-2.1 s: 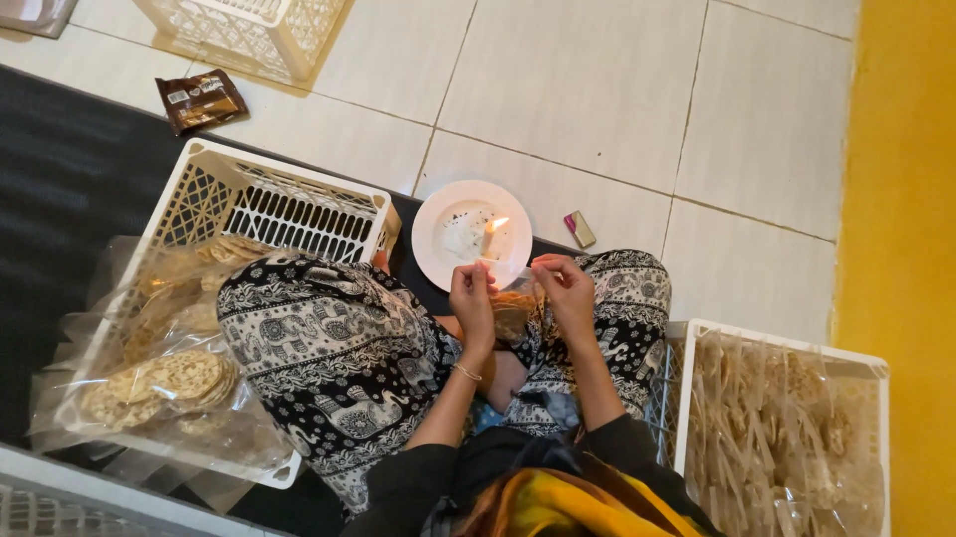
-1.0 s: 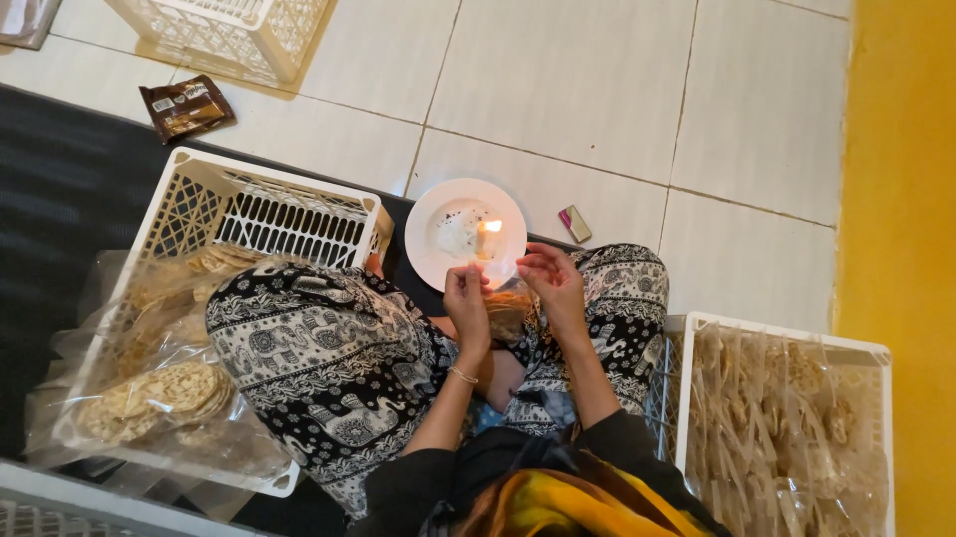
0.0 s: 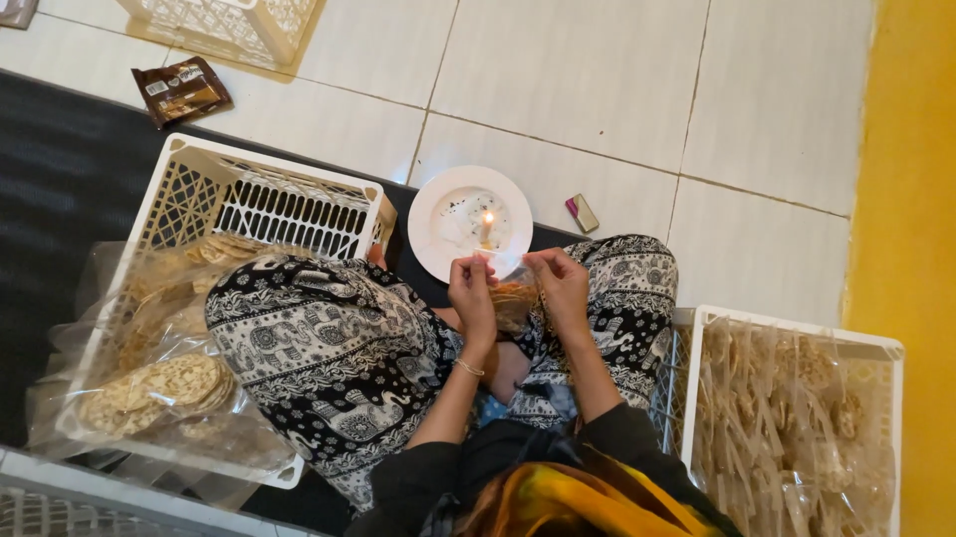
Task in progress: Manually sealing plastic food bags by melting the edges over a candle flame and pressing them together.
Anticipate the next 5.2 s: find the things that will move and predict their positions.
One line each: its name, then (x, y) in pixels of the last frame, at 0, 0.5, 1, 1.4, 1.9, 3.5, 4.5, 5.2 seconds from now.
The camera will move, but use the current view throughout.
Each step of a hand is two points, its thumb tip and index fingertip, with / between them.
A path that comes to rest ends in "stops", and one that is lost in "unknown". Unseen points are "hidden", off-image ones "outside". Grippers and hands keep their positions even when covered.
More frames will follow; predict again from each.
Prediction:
clear plastic bag of crackers: (512, 298) (511, 297) (508, 294) (503, 290) (502, 288) (507, 298) (515, 298) (491, 282)
left hand: (474, 255)/(482, 263) (471, 255)/(481, 262) (466, 251)/(475, 259) (460, 248)/(471, 255) (460, 248)/(470, 254) (464, 255)/(471, 262) (476, 252)/(486, 261) (462, 232)/(470, 246)

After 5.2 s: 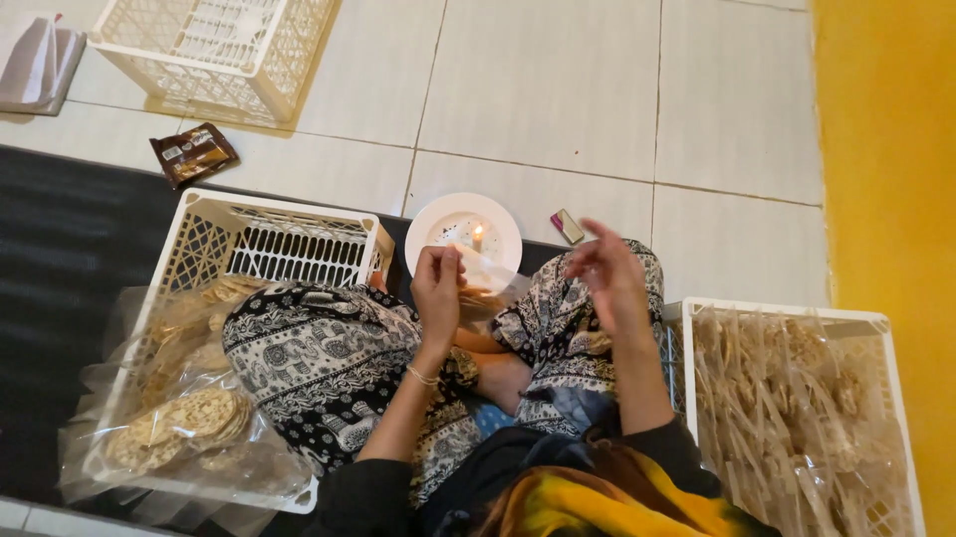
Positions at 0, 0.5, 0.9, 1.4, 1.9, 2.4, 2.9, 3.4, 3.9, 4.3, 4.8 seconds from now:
clear plastic bag of crackers: (481, 292) (454, 290) (478, 320) (489, 338) (486, 329) (480, 325) (484, 306) (485, 292) (475, 288) (470, 279) (468, 272)
left hand: (449, 249)/(458, 261) (414, 256)/(430, 267) (466, 280)/(474, 297) (480, 290)/(484, 300) (465, 286)/(472, 302) (438, 275)/(451, 289) (442, 254)/(454, 265) (440, 256)/(451, 265) (430, 246)/(441, 256) (425, 237)/(435, 248) (424, 233)/(435, 245)
right hand: (608, 234)/(578, 226) (646, 227)/(649, 193) (575, 266)/(582, 247) (468, 300)/(459, 278) (512, 261)/(511, 233) (498, 301)/(500, 273) (504, 271)/(492, 273) (508, 253)/(491, 270) (496, 242)/(479, 261) (485, 230)/(469, 249) (480, 223)/(463, 244)

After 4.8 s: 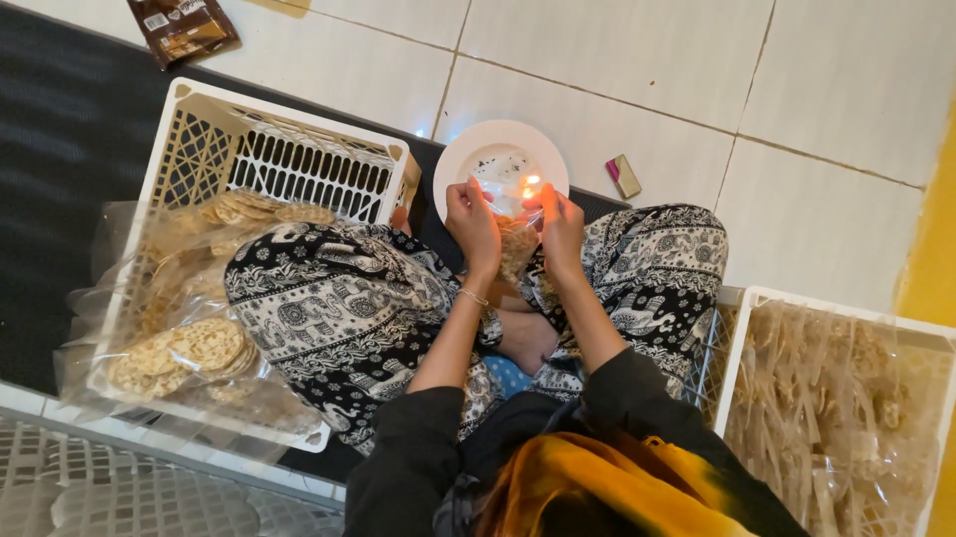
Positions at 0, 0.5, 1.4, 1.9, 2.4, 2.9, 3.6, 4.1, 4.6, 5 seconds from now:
clear plastic bag of crackers: (517, 239) (518, 240) (523, 240) (526, 261) (543, 278) (552, 278) (548, 284) (537, 284) stops
left hand: (468, 181)/(479, 196) (471, 180)/(479, 193) (479, 177)/(490, 193) (484, 203)/(493, 218) (520, 223)/(524, 238) (529, 230)/(532, 245) (529, 234)/(531, 246) (507, 229)/(513, 243) stops
right hand: (543, 185)/(518, 208) (547, 182)/(520, 204) (558, 183)/(534, 201) (558, 212)/(539, 221) (558, 245)/(556, 249) (557, 246)/(557, 248) (557, 245)/(554, 248) (558, 244)/(553, 250) (556, 246)/(545, 246) (559, 243)/(541, 238)

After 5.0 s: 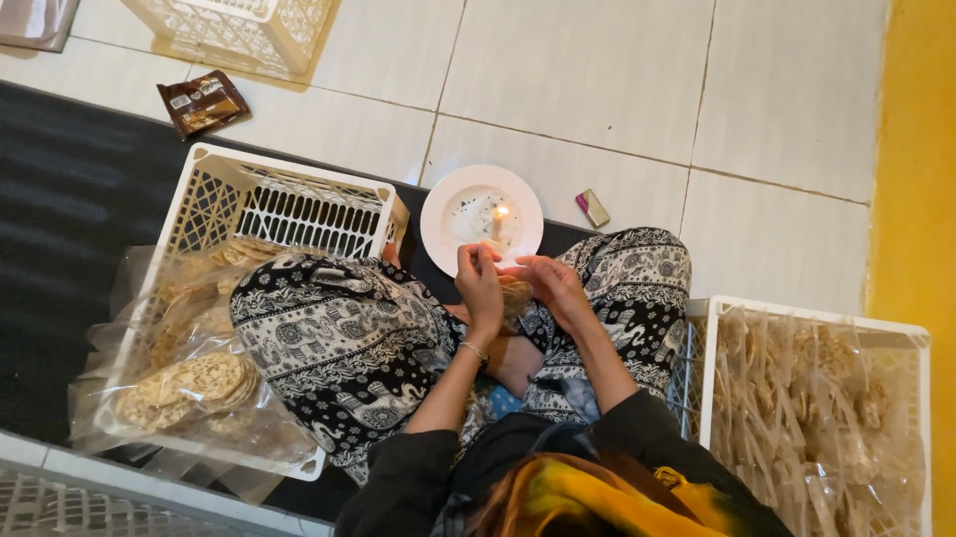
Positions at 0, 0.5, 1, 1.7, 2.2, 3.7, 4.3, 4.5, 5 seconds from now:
clear plastic bag of crackers: (514, 292) (514, 288) (516, 284) (516, 279) (515, 277) (515, 271) (522, 291) (517, 300) (520, 300)
left hand: (481, 246)/(490, 256) (473, 246)/(481, 254) (484, 253)/(494, 269) (489, 254)/(495, 274) (486, 248)/(497, 270) (486, 242)/(497, 265) (497, 258)/(500, 275) (500, 253)/(495, 255) (506, 256)/(503, 260)
right hand: (534, 259)/(518, 257) (532, 249)/(513, 253) (528, 234)/(513, 242) (510, 220)/(504, 238) (504, 213)/(509, 241) (516, 210)/(513, 229) (528, 233)/(521, 247) (533, 245)/(518, 257) (525, 260)/(525, 251)

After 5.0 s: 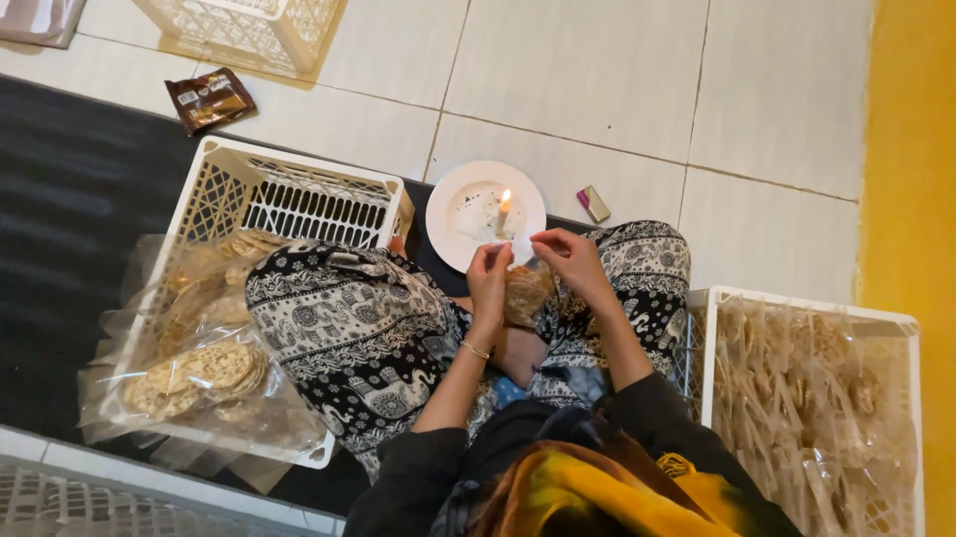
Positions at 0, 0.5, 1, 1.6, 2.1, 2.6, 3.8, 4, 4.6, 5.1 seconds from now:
left hand: (510, 245)/(507, 250) (510, 246)/(509, 251) (517, 246)/(516, 249) (519, 244)/(516, 245) (507, 238)/(505, 239) (504, 238)/(506, 242) (531, 249)/(526, 251) (531, 252)/(527, 254) (517, 247)/(519, 251) (501, 248)/(501, 249)
right hand: (529, 249)/(528, 241) (530, 245)/(526, 245) (542, 261)/(524, 233) (532, 259)/(529, 254) (527, 268)/(528, 271) (534, 261)/(534, 271) (541, 276)/(539, 254) (544, 276)/(538, 265) (548, 273)/(546, 271) (528, 263)/(526, 259)

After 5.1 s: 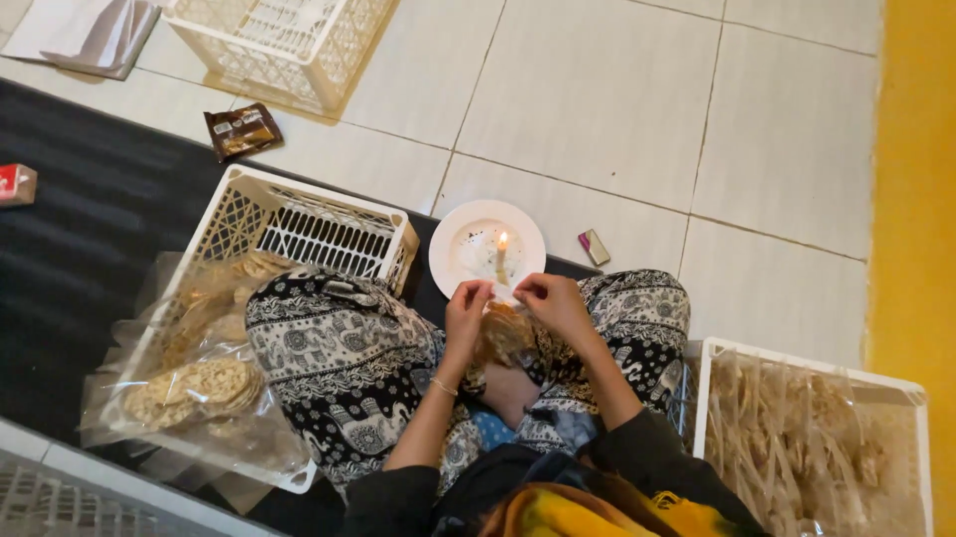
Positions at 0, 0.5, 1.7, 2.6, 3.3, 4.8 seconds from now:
left hand: (490, 285)/(491, 285) (476, 282)/(478, 287) (472, 273)/(473, 280) (470, 272)/(471, 279) (484, 281)/(484, 289) (486, 278)/(489, 284)
right hand: (514, 302)/(512, 297) (515, 293)/(514, 294) (529, 272)/(511, 284) (531, 269)/(513, 284) (534, 284)/(522, 291) (545, 269)/(525, 281)

